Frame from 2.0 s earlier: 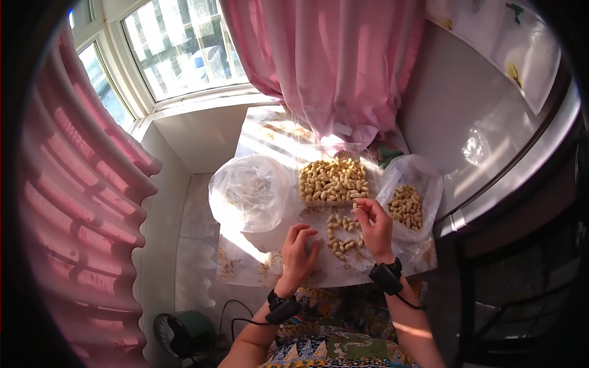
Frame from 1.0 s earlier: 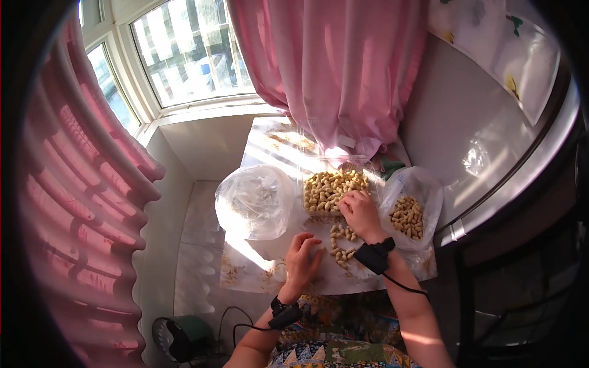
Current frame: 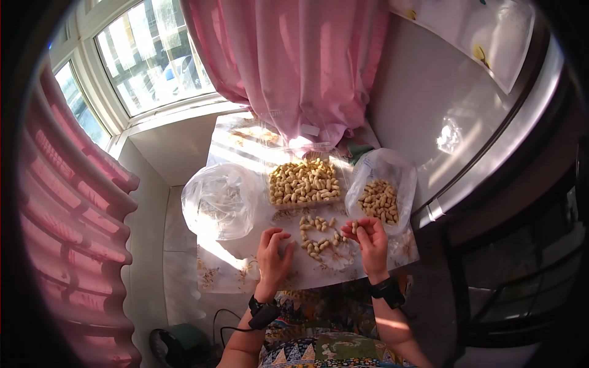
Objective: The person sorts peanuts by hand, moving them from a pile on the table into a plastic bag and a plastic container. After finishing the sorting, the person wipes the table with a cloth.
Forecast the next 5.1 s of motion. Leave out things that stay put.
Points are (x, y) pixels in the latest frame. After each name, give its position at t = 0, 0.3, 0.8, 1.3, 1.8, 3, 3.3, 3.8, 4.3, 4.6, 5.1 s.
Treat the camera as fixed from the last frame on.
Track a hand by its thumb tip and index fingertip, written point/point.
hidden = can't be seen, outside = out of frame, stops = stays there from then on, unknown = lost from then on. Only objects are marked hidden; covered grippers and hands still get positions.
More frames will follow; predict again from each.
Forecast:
right hand: (359, 227)/(357, 223) (366, 226)/(371, 221) (344, 242)/(342, 234) (345, 242)/(342, 230) (347, 239)/(345, 230) (324, 215)/(321, 205) (326, 232)/(325, 220) (325, 234)/(328, 228) stops

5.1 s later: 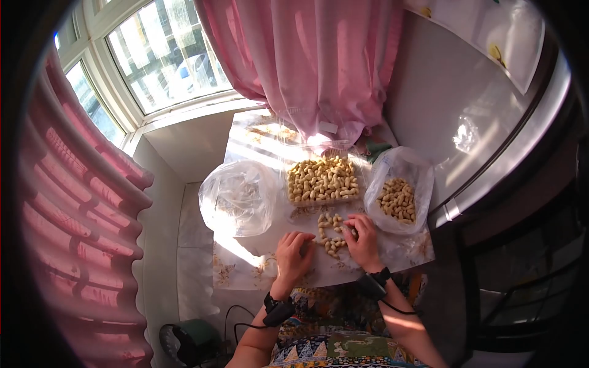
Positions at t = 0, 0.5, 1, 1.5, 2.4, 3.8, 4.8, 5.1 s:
left hand: (311, 245)/(312, 239) (321, 253)/(322, 234) (321, 251)/(321, 236) stops
right hand: (345, 231)/(346, 225) (334, 239)/(332, 226) (329, 243)/(329, 232) (350, 234)/(348, 227) (340, 237)/(347, 233) (358, 243)/(357, 232) (350, 249)/(354, 231) (351, 249)/(353, 232)

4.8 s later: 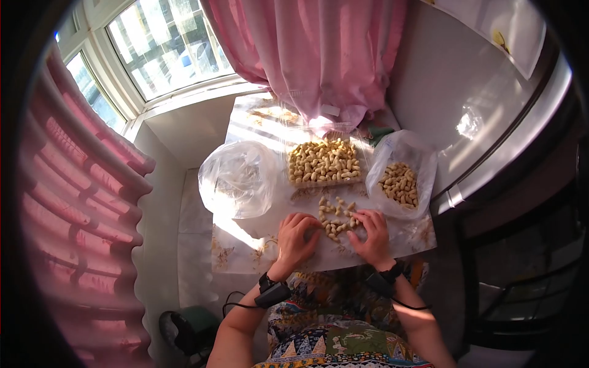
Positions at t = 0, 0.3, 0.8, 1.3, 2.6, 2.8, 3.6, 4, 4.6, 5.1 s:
peanut in shell: hidden hidden hidden hidden hidden hidden hidden (367, 219) (366, 218) (343, 173)
right hand: (351, 232)/(355, 214) (352, 233)/(355, 215) (348, 233)/(352, 213) (342, 237)/(348, 215) (344, 235)/(353, 214) (345, 235)/(354, 214) (354, 229)/(358, 214) (366, 221)/(369, 216) (366, 217)/(368, 213) (348, 185)/(349, 173)

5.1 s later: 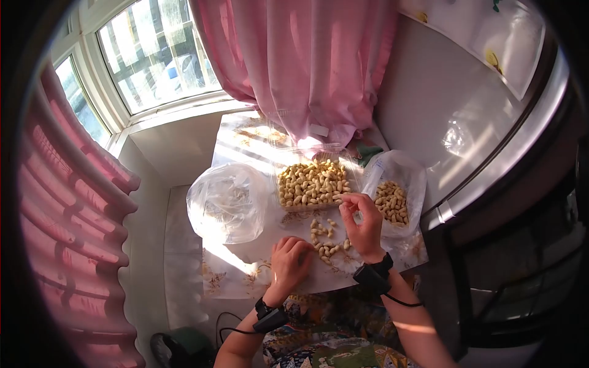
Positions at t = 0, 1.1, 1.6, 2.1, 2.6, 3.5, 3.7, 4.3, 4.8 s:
right hand: (342, 208)/(343, 197) (343, 246)/(340, 235) (344, 249)/(345, 245) (337, 250)/(339, 246) (337, 256)/(339, 247) (333, 225)/(336, 218) (333, 206)/(336, 196) (328, 262)/(335, 254) (332, 254)/(339, 251)

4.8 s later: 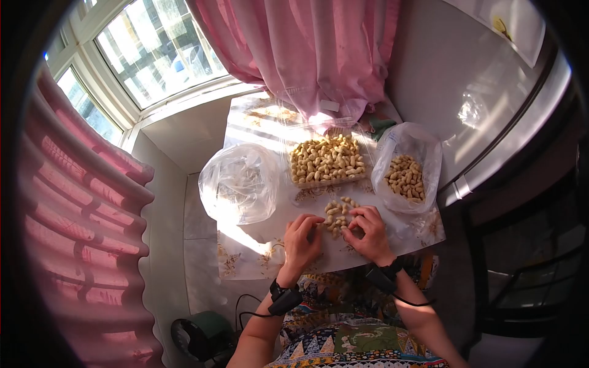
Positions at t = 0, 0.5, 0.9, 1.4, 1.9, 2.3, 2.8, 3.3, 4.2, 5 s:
peanut in shell: hidden hidden hidden (356, 218) (357, 220) (395, 191) hidden hidden hidden hidden
left hand: (316, 231)/(321, 222) (319, 230)/(322, 224) (333, 237)/(333, 231) (327, 233)/(328, 224) (328, 233)/(329, 224) (326, 231)/(327, 223) (331, 237)/(328, 221) (332, 237)/(329, 217) (329, 233)/(327, 222) unknown
right hand: (346, 231)/(353, 228) (342, 236)/(345, 224) (339, 243)/(340, 234) (359, 220)/(361, 218) (362, 219)/(363, 217) (395, 198)/(400, 192) (345, 222)/(349, 201) (359, 217)/(355, 207) (356, 223)/(361, 219) (354, 224)/(357, 217)

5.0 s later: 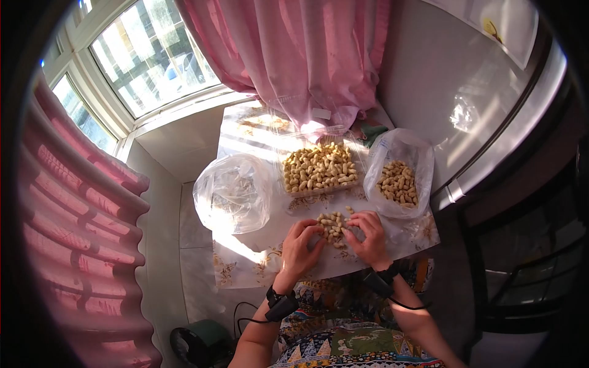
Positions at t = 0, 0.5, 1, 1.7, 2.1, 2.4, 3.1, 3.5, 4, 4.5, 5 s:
right hand: (348, 231)/(351, 224) (353, 224)/(355, 219) (353, 221)/(355, 219) (344, 184)/(345, 178) (350, 213)/(347, 206) (357, 215)/(356, 209) (363, 221)/(363, 216) (340, 237)/(339, 229) (350, 234)/(347, 230) (355, 234)/(352, 223) (336, 242)/(332, 231)

